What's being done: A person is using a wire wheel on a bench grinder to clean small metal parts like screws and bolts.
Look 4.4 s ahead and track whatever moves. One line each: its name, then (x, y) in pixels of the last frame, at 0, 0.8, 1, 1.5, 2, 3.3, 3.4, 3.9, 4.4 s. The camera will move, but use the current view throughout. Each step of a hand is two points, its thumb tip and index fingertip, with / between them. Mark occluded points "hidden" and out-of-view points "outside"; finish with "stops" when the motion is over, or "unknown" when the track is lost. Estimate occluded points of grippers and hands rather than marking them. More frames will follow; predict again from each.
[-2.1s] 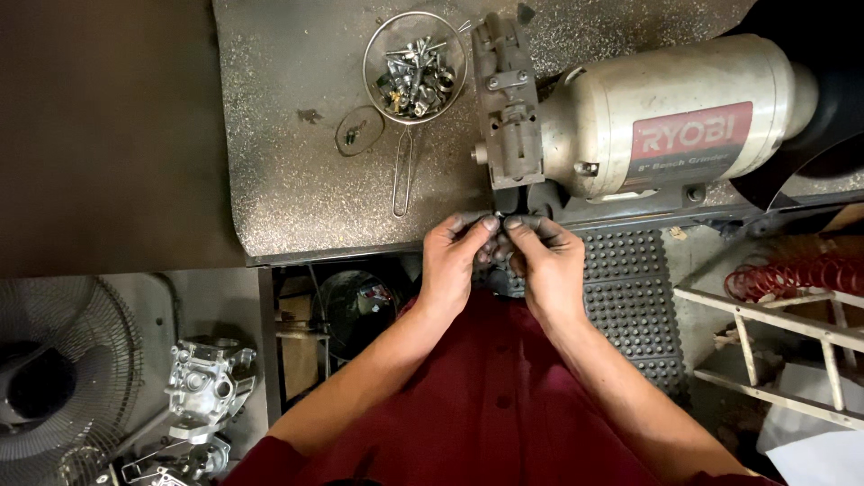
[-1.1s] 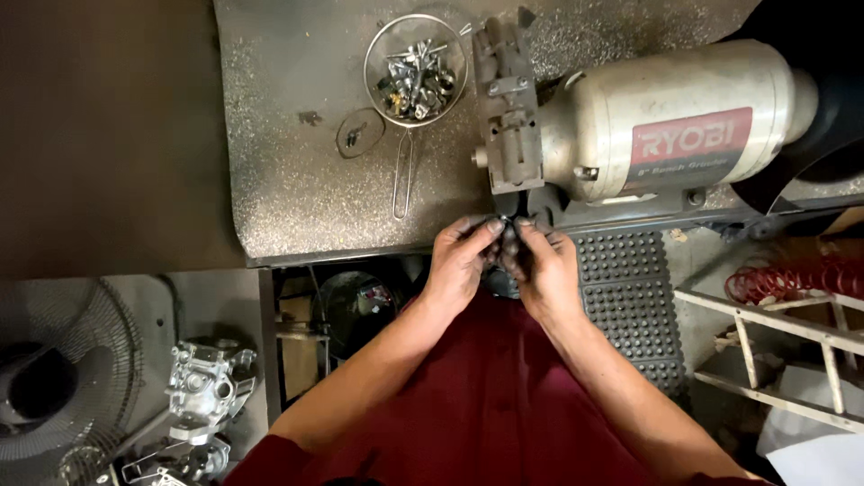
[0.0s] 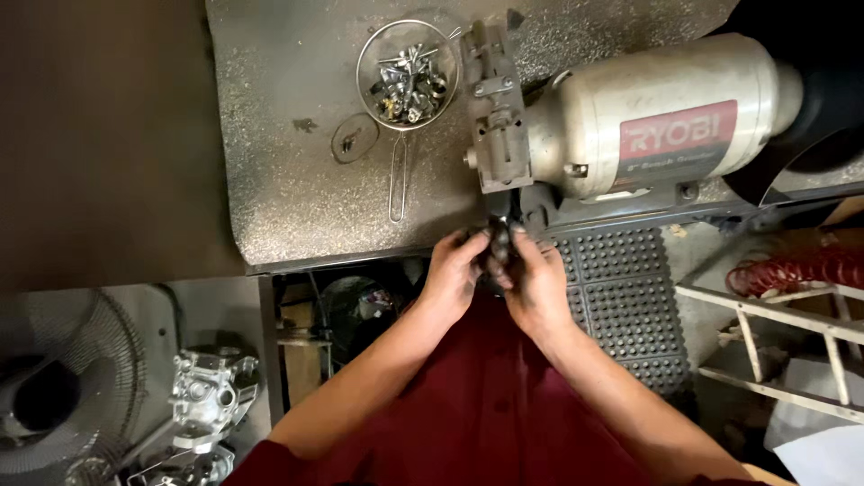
small metal screw: (502, 221) (502, 220) (499, 221) (431, 192) hidden hidden hidden hidden hidden
small metal screw: hidden hidden hidden hidden hidden (419, 207) (437, 216) (491, 216) (493, 215)
left hand: (494, 229)/(491, 239) (487, 228)/(487, 242) (482, 225)/(483, 238) (373, 189)/(372, 194) (343, 153)/(337, 140) (411, 210)/(412, 194) (430, 223)/(432, 207) (488, 220)/(486, 221) (490, 218)/(487, 223)
right hand: (512, 225)/(505, 245) (508, 233)/(503, 239) (504, 235)/(499, 240) (434, 203)/(432, 210) (396, 90)/(395, 98) (423, 218)/(425, 216) (442, 226)/(446, 224) (491, 224)/(492, 229) (499, 221)/(495, 227)

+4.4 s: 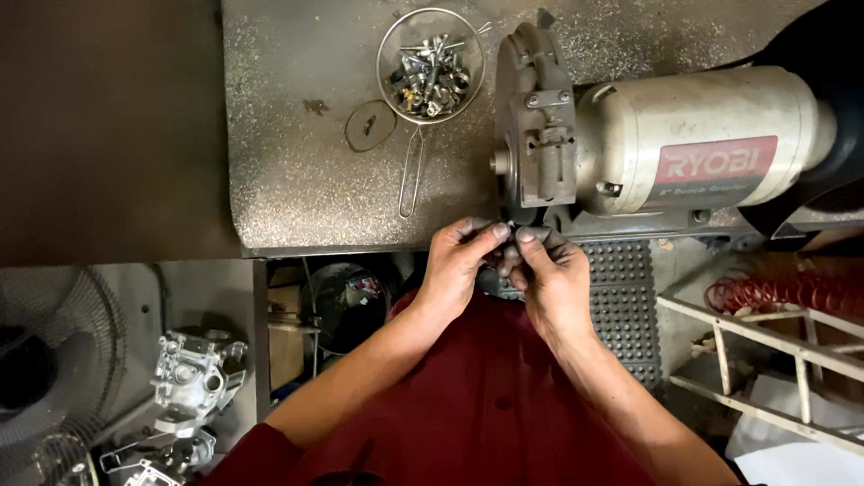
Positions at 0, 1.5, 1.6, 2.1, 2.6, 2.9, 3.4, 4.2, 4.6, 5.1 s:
right hand: (518, 233)/(513, 238) (523, 244)/(520, 246) (520, 240)/(516, 247) (530, 231)/(516, 242) (534, 230)/(521, 244) (540, 236)/(524, 252) (524, 244)/(522, 242) (526, 234)/(520, 240) (531, 232)/(524, 239) (532, 229)/(523, 239)

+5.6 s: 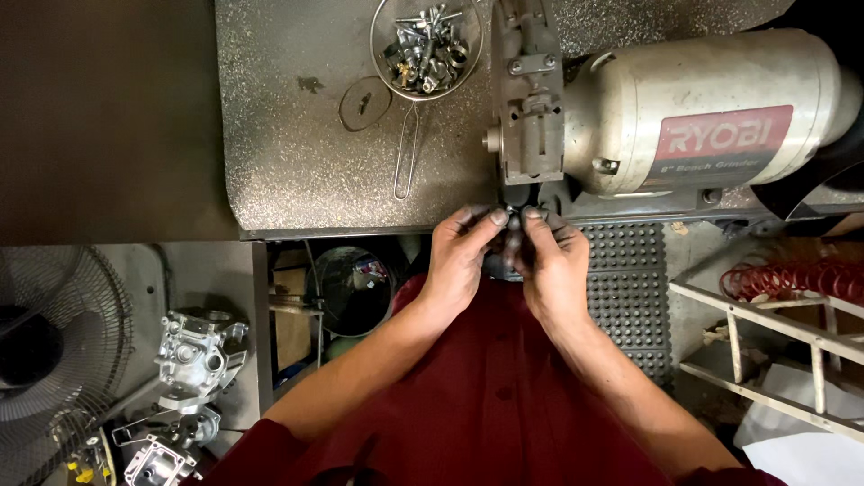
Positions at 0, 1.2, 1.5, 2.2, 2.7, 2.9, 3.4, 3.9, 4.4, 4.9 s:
small metal screw: (513, 211) (509, 210) (509, 209) (518, 211) (449, 201) (427, 160) hidden hidden hidden hidden
small metal screw: (363, 105) (363, 105) (363, 105) (363, 105) (363, 105) (363, 105) (359, 105) (366, 120) (426, 186) (505, 210)
left hand: (509, 214)/(504, 214) (508, 212)/(501, 216) (510, 213)/(504, 214) (509, 214)/(503, 216) (434, 199)/(431, 193) (373, 163)/(363, 166) (357, 117)/(346, 109) (353, 114)/(355, 103) (416, 182)/(420, 174) (495, 213)/(495, 210)
right hand: (526, 211)/(515, 226) (518, 217)/(513, 226) (516, 219)/(514, 225) (524, 218)/(523, 219) (457, 208)/(459, 212) (430, 166)/(432, 178) (401, 62)/(404, 63) (358, 124)/(369, 120) (415, 187)/(424, 189) (508, 218)/(503, 227)

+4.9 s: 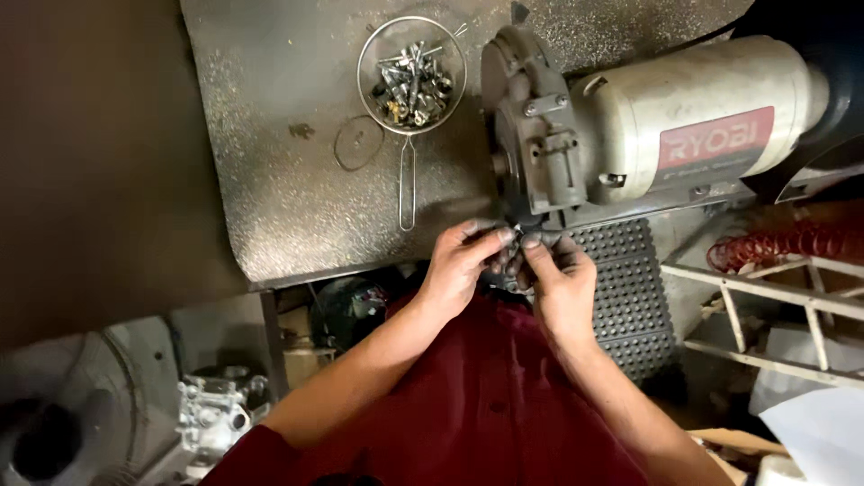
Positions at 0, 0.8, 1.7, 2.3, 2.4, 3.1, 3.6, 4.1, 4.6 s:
left hand: (511, 234)/(509, 232) (516, 230)/(511, 233) (525, 234)/(517, 235) (523, 233)/(514, 236) (523, 232)/(514, 236) (532, 231)/(523, 235) (533, 230)/(522, 236) (530, 229)/(517, 241) (523, 228)/(513, 239)

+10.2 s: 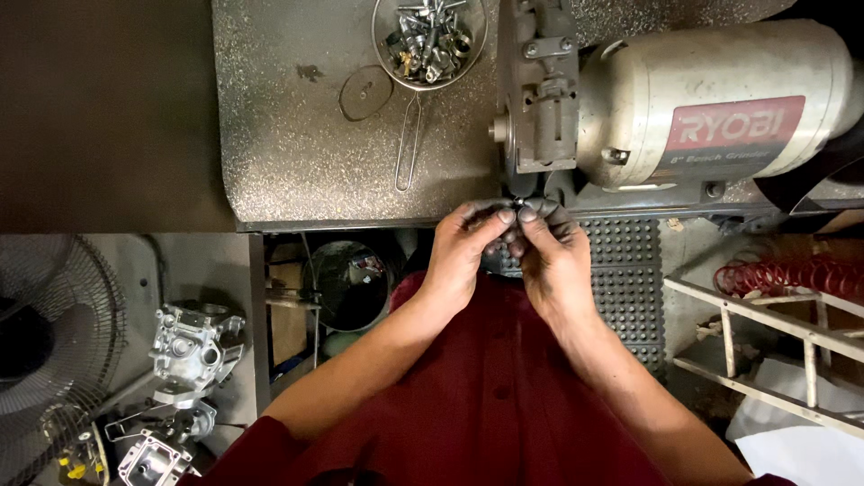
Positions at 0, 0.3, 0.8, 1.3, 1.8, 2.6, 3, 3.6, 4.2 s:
wire mesh strainer of metal parts: (429, 36) (429, 36) (429, 36) (429, 36) (429, 36) (429, 36) (429, 36) (432, 31) (415, 81)
small metal screw: (520, 204) (524, 201) (501, 204) (436, 156) hidden hidden hidden hidden hidden
tiny metal washer: (369, 86) (369, 86) (369, 86) (369, 86) (369, 86) (358, 65) (371, 23) hidden hidden
left hand: (520, 214)/(516, 208) (519, 207)/(510, 207) (493, 209)/(487, 211) (400, 175)/(396, 170) (341, 109)/(331, 108) (368, 75)/(359, 81) (383, 46)/(372, 21) (417, 101)/(417, 101) (412, 151)/(404, 172)
right hand: (523, 210)/(524, 208) (526, 206)/(527, 210) (504, 211)/(506, 215) (442, 158)/(444, 170) (425, 32)/(425, 43) (391, 92)/(392, 101) (421, 132)/(418, 145) (450, 192)/(451, 211) (634, 198)/(630, 224)

